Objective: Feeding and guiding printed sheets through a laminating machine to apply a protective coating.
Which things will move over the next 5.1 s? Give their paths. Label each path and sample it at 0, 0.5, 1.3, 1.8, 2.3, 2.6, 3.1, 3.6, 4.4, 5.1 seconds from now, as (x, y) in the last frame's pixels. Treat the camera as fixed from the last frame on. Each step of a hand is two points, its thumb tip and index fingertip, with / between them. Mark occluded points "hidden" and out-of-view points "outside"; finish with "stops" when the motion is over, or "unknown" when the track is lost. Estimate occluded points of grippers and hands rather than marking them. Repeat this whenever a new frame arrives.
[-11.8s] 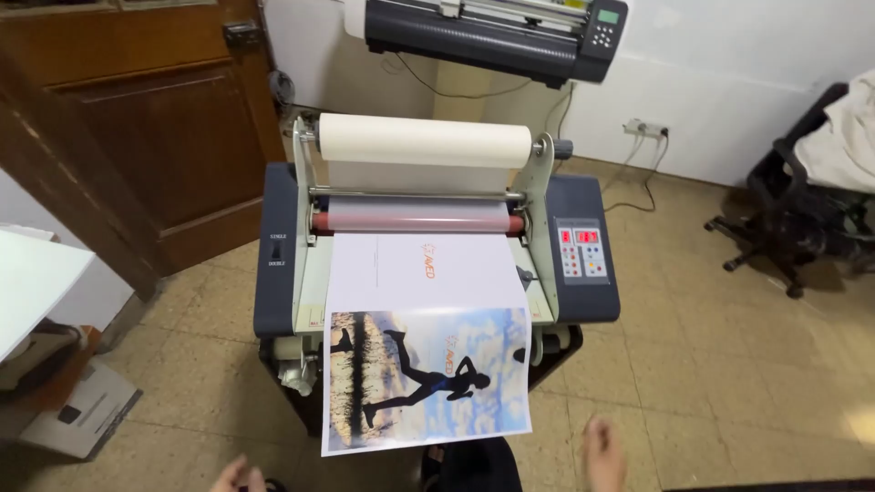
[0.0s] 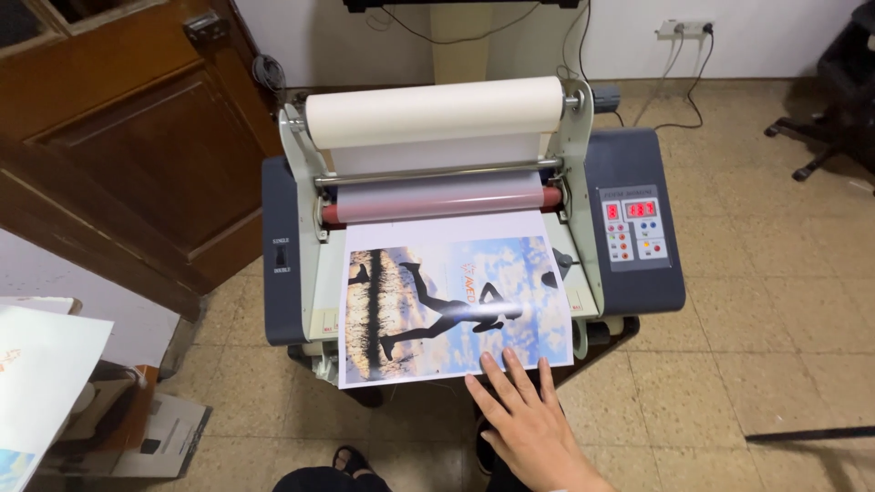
printed sheet with runner picture: (454, 295) (453, 292) (449, 265) stops
printed sheet with runner picture: hidden hidden (393, 449) (471, 419) (457, 402) (455, 404) (455, 399) (456, 398) (454, 384) (453, 378)
right hand: (485, 433)/(468, 376) (484, 427)/(472, 375) (540, 445)/(533, 410) (564, 358)/(588, 332) (471, 374)/(491, 316) (454, 378)/(476, 314) (458, 384)/(477, 318) stops

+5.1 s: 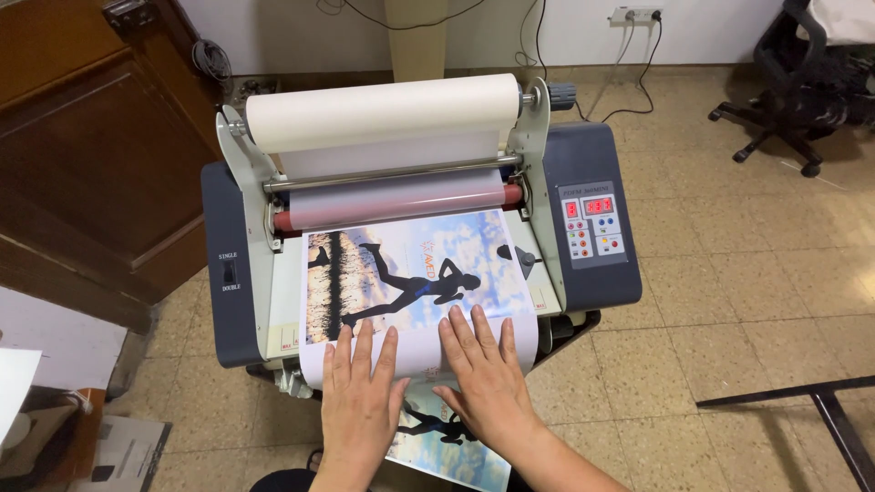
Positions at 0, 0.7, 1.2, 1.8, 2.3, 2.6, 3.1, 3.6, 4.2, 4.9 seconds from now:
left hand: (408, 378)/(392, 331) (406, 379)/(393, 329) (405, 378)/(392, 330) (404, 379)/(391, 330) (404, 378)/(391, 329) (403, 378)/(391, 329) (404, 375)/(393, 327) (379, 389)/(381, 361) (365, 380)/(344, 345) (383, 377)/(361, 327)
right hand: (434, 389)/(442, 322) (434, 389)/(442, 323) (434, 388)/(441, 323) (433, 389)/(440, 322) (433, 387)/(441, 322) (440, 385)/(450, 321) (476, 384)/(498, 328) (477, 377)/(499, 320) (477, 378)/(501, 316) (435, 399)/(435, 342)

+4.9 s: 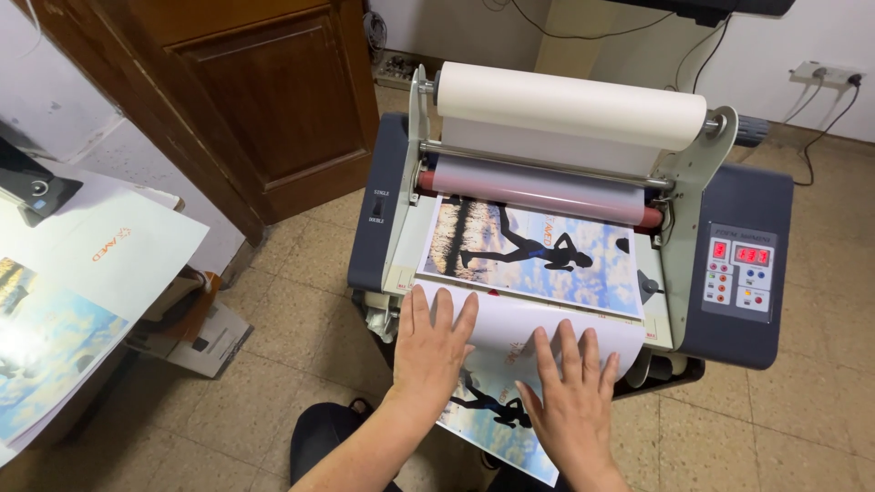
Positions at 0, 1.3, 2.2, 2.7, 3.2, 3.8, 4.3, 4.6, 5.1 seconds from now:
printed sheet with runner picture: (503, 366) (502, 356) (512, 373) (506, 384) (510, 384) (515, 378) stops
left hand: (472, 348)/(471, 296) (411, 336)/(403, 347) (415, 335)/(409, 352) (407, 335)/(395, 338) (415, 352)/(393, 318) (566, 324)/(559, 266) (488, 317)/(481, 263) (484, 332)/(477, 276) (407, 368)/(381, 328)
right hand: (518, 386)/(540, 332) (528, 361)/(554, 315) (622, 389)/(641, 365) (621, 422)/(605, 426) (627, 415)/(620, 417) (628, 412)/(621, 407) (633, 404)/(625, 405) stops

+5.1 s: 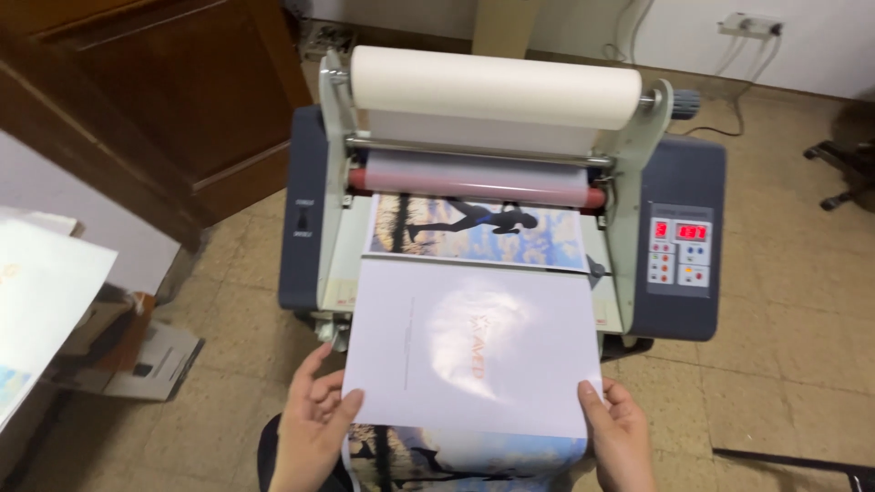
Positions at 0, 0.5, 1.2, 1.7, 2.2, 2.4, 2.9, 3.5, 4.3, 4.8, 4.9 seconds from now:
printed sheet with runner picture: (472, 383) (474, 384) (467, 379) (458, 372) (458, 368) (458, 367) (459, 366) (460, 361) (457, 354) (460, 342) (465, 335)
left hand: (354, 392)/(324, 348) (375, 393)/(338, 347) (379, 390)/(345, 341) (376, 379)/(342, 334) (375, 373)/(341, 329) (373, 375)/(342, 331) (370, 376)/(345, 331) (372, 369)/(346, 327) (367, 357)/(345, 318) (404, 349)/(386, 309) (420, 348)/(401, 305)
right hand: (586, 388)/(583, 385) (588, 384)/(585, 382) (565, 374)/(605, 341) (482, 357)/(506, 296) (484, 351)/(506, 291) (484, 351)/(506, 290) (460, 305)/(479, 243) (446, 300)/(471, 246) (493, 345)/(512, 285) (496, 338)/(512, 284) (498, 336)/(513, 284)

